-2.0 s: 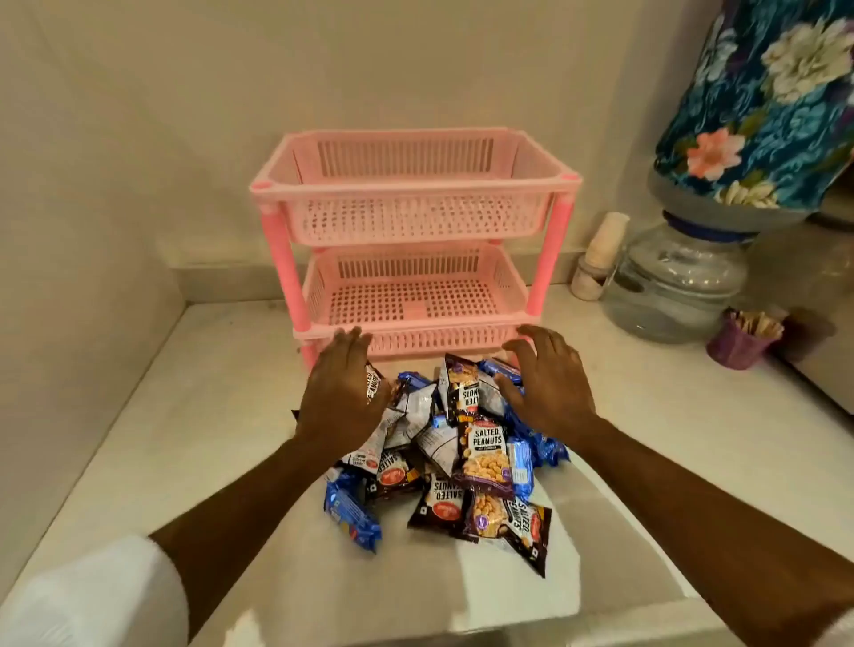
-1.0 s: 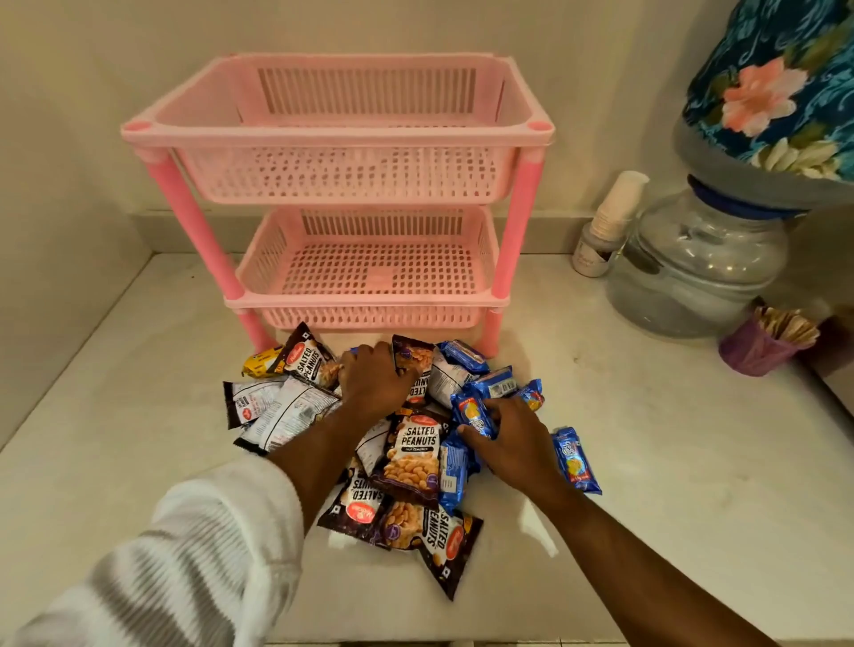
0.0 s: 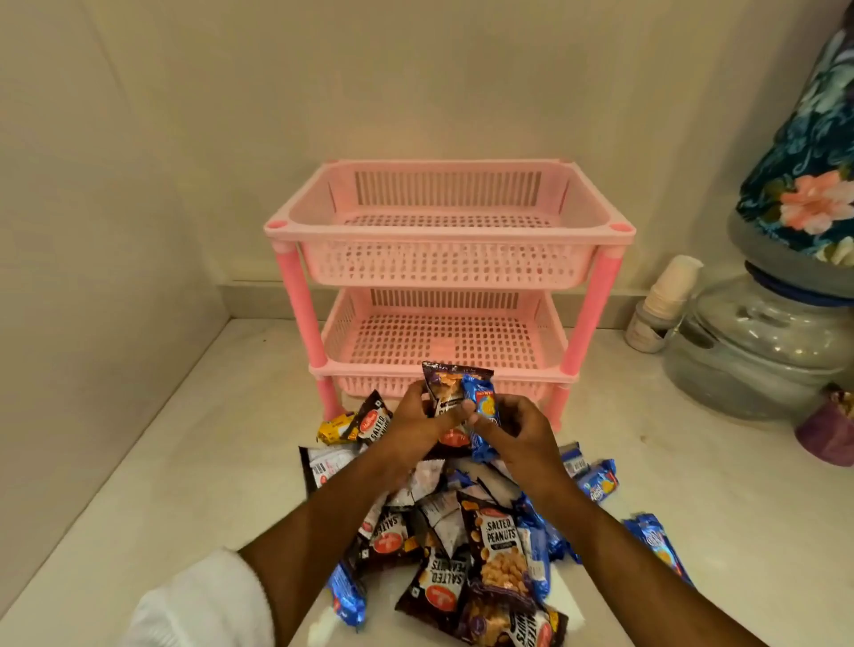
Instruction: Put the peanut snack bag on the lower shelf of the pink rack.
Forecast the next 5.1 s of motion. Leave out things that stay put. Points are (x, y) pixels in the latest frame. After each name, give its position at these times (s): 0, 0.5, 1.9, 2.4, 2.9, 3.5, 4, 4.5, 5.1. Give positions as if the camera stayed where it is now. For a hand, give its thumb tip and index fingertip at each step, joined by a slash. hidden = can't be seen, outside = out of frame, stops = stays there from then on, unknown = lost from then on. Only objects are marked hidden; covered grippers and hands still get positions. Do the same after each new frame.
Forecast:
dark salted peanuts bag: (450, 404) (389, 326) (385, 356) (385, 357) (367, 355) stops
blue biscuit packet: (480, 414) (444, 331) (403, 359) stops
dark salted peanuts bag: (420, 480) (420, 480) (420, 480) (420, 480) (420, 480) (430, 457) (439, 435) (435, 380) (436, 331)
dark salted peanuts bag: (505, 455) (505, 455) (505, 455) (505, 455) (505, 455) (488, 442) (497, 436) (483, 390) (484, 335)
left hand: (470, 397)/(452, 387) (379, 319)/(369, 296) (374, 362)/(378, 347) (376, 360)/(377, 339) (434, 423)/(428, 417) (454, 471)/(425, 435) (421, 422)/(423, 415) (446, 362)/(428, 364) (426, 327)/(407, 292)
right hand: (471, 413)/(484, 400) (434, 333)/(433, 334) (397, 361)/(415, 359) (399, 347)/(423, 358) (482, 395)/(485, 402) (507, 472)/(502, 429) (511, 443)/(510, 419) (460, 383)/(470, 364) (478, 321)/(482, 317)

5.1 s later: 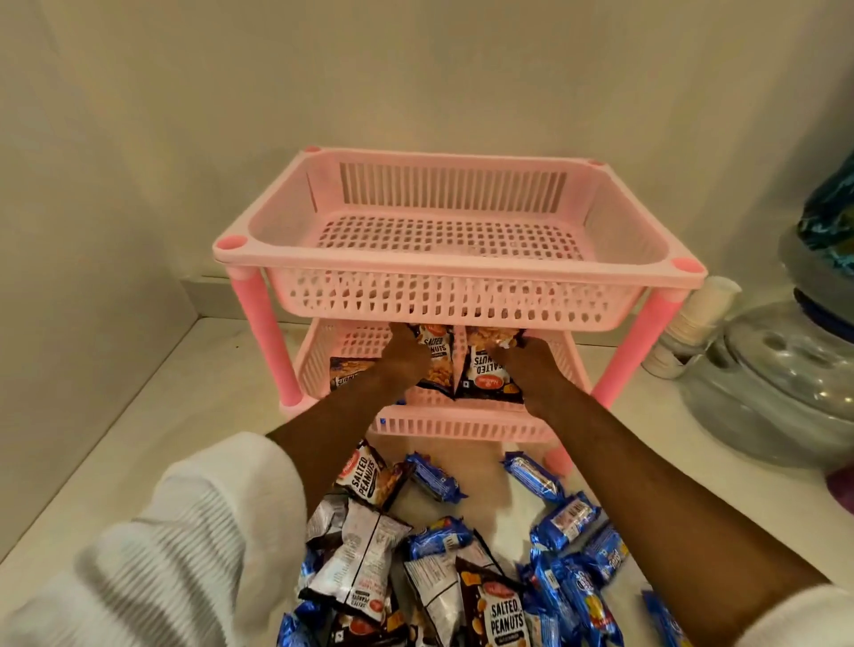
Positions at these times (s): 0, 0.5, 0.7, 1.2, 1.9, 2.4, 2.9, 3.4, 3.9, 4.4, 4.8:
dark salted peanuts bag: (434, 358) (443, 387) (434, 386) (441, 388) (432, 388) stops
dark salted peanuts bag: (490, 363) (477, 385) stops
blue biscuit packet: (434, 478) (434, 478) (434, 478) (434, 478) (450, 483) (461, 462) (474, 438) (470, 349) (474, 353) (499, 343) (521, 339)
blue biscuit packet: (534, 476) (534, 476) (534, 476) (534, 476) (521, 478) (512, 485) (537, 450) (518, 366) (521, 391) stops
left hand: (423, 354)/(402, 308) (431, 388)/(442, 349) (421, 381)/(449, 347) (438, 394)/(442, 365) (452, 490)/(441, 462) (448, 506)/(442, 463) (484, 462)/(488, 416) (484, 365)/(467, 331) (488, 365)/(465, 334) (506, 367)/(496, 327) (429, 376)/(429, 367)
right hand: (484, 349)/(488, 343) (473, 388)/(497, 362) (481, 383)/(474, 359) (476, 398)/(471, 372) (519, 494)/(516, 464) (520, 508)/(521, 482) (520, 463)/(547, 434) (507, 384)/(538, 363) (518, 375)/(541, 353) (491, 347)/(502, 338) (520, 321)/(517, 328)

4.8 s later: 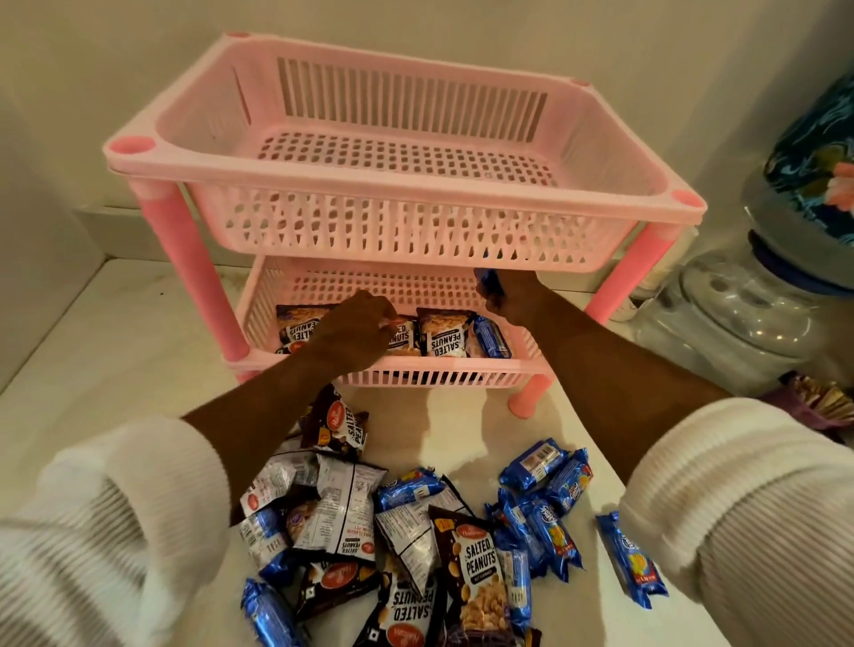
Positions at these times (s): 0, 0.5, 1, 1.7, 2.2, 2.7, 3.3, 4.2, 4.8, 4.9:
blue biscuit packet: (488, 283) (479, 284) (485, 282) (503, 294) stops
blue biscuit packet: (534, 464) (534, 464) (534, 464) (534, 464) (534, 464) (522, 471) (531, 464) (444, 362) (440, 320) (439, 315)
blue biscuit packet: (568, 482) (568, 482) (568, 482) hidden hidden hidden hidden (503, 383) (481, 324) (478, 316)
left hand: (394, 323)/(393, 314) (384, 318)/(378, 309) (379, 322)/(380, 315) (457, 483)/(445, 473) (499, 569)/(481, 522) (536, 558)/(496, 509) (512, 571)/(503, 526) (449, 348)/(452, 353) unknown
right hand: (490, 264)/(488, 270) (467, 290)/(494, 280) (467, 297)/(500, 278) (540, 467)/(534, 443) (563, 508)/(532, 458) (552, 502)/(526, 453) (554, 510)/(522, 443) (496, 371)/(493, 345) unknown

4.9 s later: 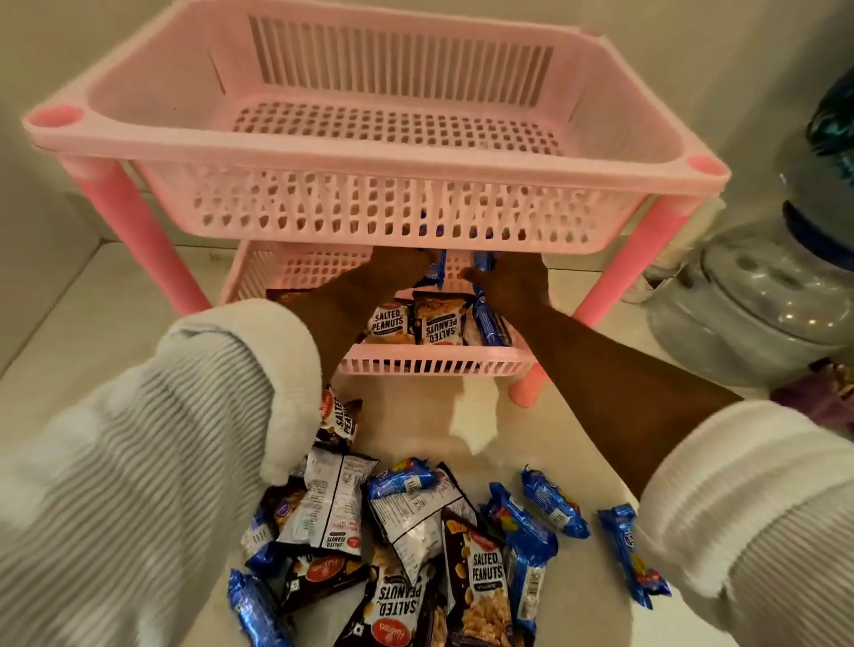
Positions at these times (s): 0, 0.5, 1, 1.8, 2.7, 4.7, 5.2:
blue biscuit packet: (434, 299) (435, 275) stops
blue biscuit packet: (474, 300) (465, 267) (469, 270) (479, 270) stops
dark salted peanuts bag: (418, 519) (418, 519) (418, 519) (418, 519) (445, 505) (379, 270) (369, 268)
blue biscuit packet: (519, 522) (519, 522) (519, 522) (519, 522) (505, 501) (395, 265) (398, 267)

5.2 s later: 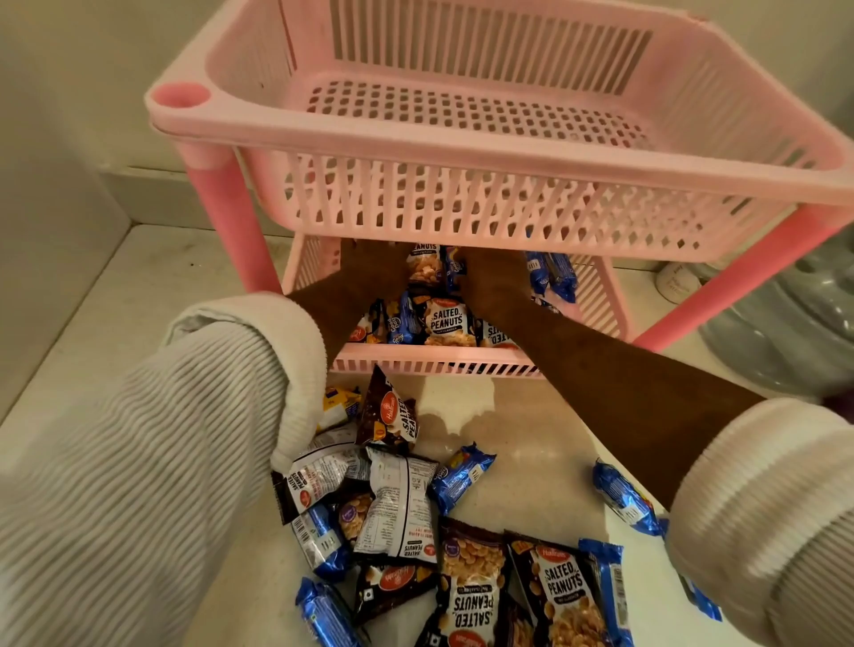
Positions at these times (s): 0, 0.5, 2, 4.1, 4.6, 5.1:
blue biscuit packet: (459, 262) (462, 264) (477, 265) stops
dark salted peanuts bag: (399, 506) (399, 506) (425, 493) hidden (372, 253) (348, 240)
blue biscuit packet: (460, 476) (460, 476) (453, 483) hidden (398, 252) (398, 250)

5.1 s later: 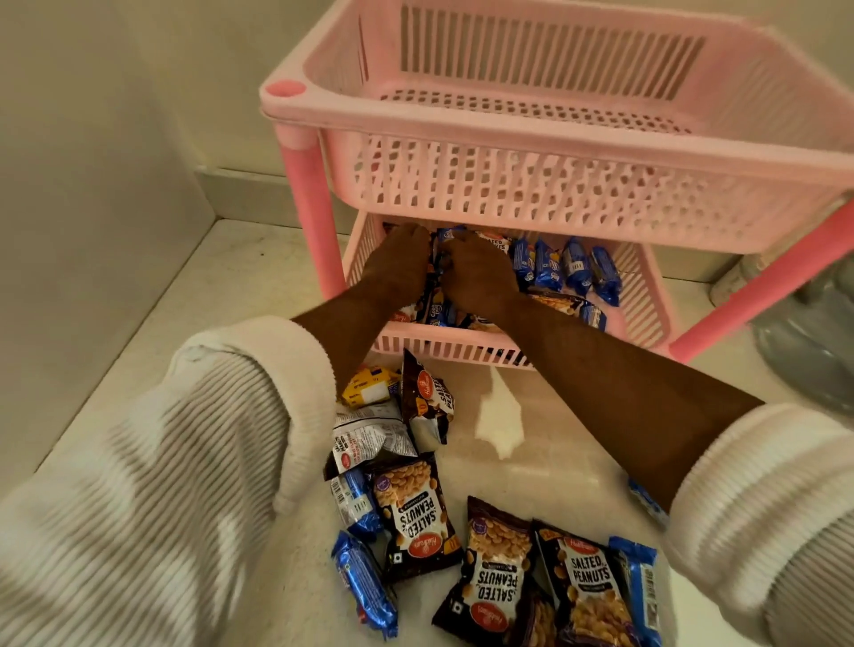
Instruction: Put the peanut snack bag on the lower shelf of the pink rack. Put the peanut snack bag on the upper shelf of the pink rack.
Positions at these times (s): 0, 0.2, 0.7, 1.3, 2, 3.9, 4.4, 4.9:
dark salted peanuts bag: (400, 235) (409, 250) stops
dark salted peanuts bag: (415, 515) (415, 515) (415, 515) (423, 505) (449, 448) (407, 156) stops
dark salted peanuts bag: (492, 574) (492, 574) (492, 574) (484, 566) (516, 509) (521, 171) stops
left hand: (420, 270)/(420, 238) (427, 290)/(434, 255) (443, 445)/(447, 415) (418, 551)/(411, 493) (419, 470)/(442, 469) (410, 151)/(437, 136) (454, 116)/(461, 70) (651, 439)/(651, 427)
right hand: (448, 271)/(445, 254) (480, 275)/(476, 268) (539, 437)/(536, 425) (474, 610)/(496, 506) (502, 521)/(532, 428) (523, 149)/(488, 129) (529, 107)/(522, 81) (705, 345)/(716, 336)

